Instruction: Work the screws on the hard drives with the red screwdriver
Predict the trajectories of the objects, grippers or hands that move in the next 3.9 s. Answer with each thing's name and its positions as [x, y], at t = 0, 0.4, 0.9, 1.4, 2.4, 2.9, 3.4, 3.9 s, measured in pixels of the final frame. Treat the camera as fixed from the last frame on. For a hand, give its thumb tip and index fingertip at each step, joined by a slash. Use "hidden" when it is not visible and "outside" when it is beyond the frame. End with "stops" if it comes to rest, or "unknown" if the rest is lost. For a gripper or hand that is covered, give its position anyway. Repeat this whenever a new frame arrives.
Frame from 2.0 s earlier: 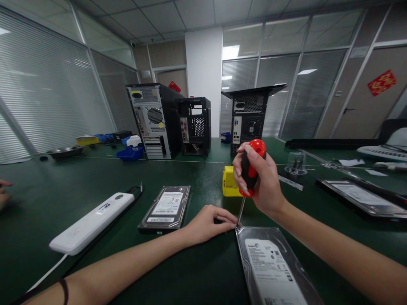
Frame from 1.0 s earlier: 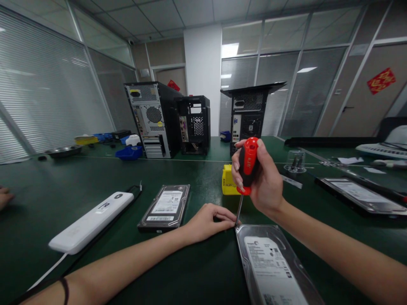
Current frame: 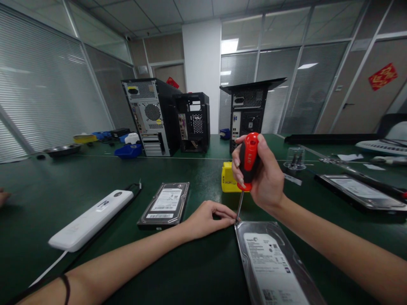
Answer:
right hand: [260, 137]/[240, 144] [261, 138]/[240, 144] [262, 138]/[241, 144] [262, 138]/[239, 144] [250, 140]/[242, 144] [257, 138]/[235, 141] [252, 139]/[239, 141] [253, 138]/[241, 142]

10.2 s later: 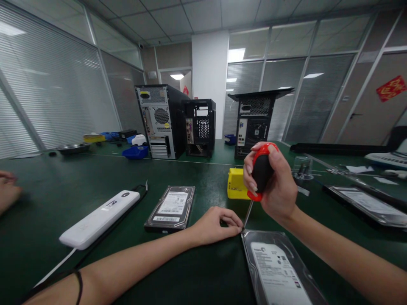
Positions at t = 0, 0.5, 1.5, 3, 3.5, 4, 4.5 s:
red and black screwdriver: [258, 185] [259, 185] [257, 185] [251, 185] [249, 185] [248, 184] [252, 185]
right hand: [270, 149]/[256, 152] [271, 149]/[257, 152] [271, 149]/[257, 153] [259, 149]/[246, 150] [252, 154]/[247, 151] [257, 151]/[240, 146] [244, 156]/[251, 150]

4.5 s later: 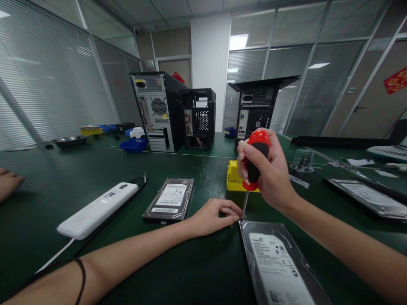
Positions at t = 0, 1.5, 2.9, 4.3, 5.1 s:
right hand: [245, 145]/[253, 139] [269, 135]/[247, 139] [259, 135]/[240, 136] [265, 132]/[241, 138] [251, 138]/[253, 139]

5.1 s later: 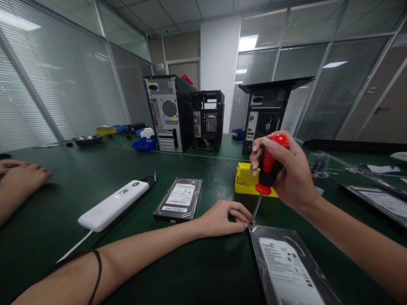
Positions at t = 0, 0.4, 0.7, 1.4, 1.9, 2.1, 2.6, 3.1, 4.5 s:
right hand: [265, 141]/[267, 142] [279, 136]/[262, 142] [262, 142]/[266, 144] [271, 136]/[269, 141] [251, 148]/[259, 144] [253, 147]/[263, 142] [255, 142]/[259, 140] [287, 130]/[266, 156] [287, 132]/[263, 145]

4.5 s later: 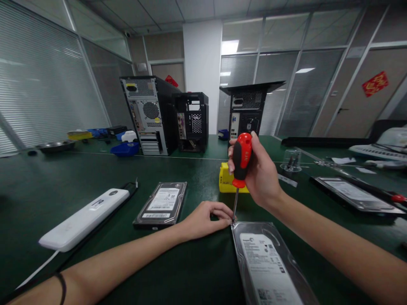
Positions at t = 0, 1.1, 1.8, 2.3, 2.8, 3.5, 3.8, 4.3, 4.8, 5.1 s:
red and black screwdriver: [240, 175] [241, 173] [244, 174] [242, 173] [241, 173] [250, 175] [250, 176] [248, 177] [243, 176] [243, 176]
right hand: [255, 133]/[236, 146] [251, 137]/[236, 143] [260, 134]/[234, 143] [254, 135]/[231, 143] [245, 141]/[239, 145] [248, 143]/[252, 150] [249, 142]/[253, 149] [249, 143]/[246, 149] [238, 146]/[239, 146] [257, 138]/[233, 141]

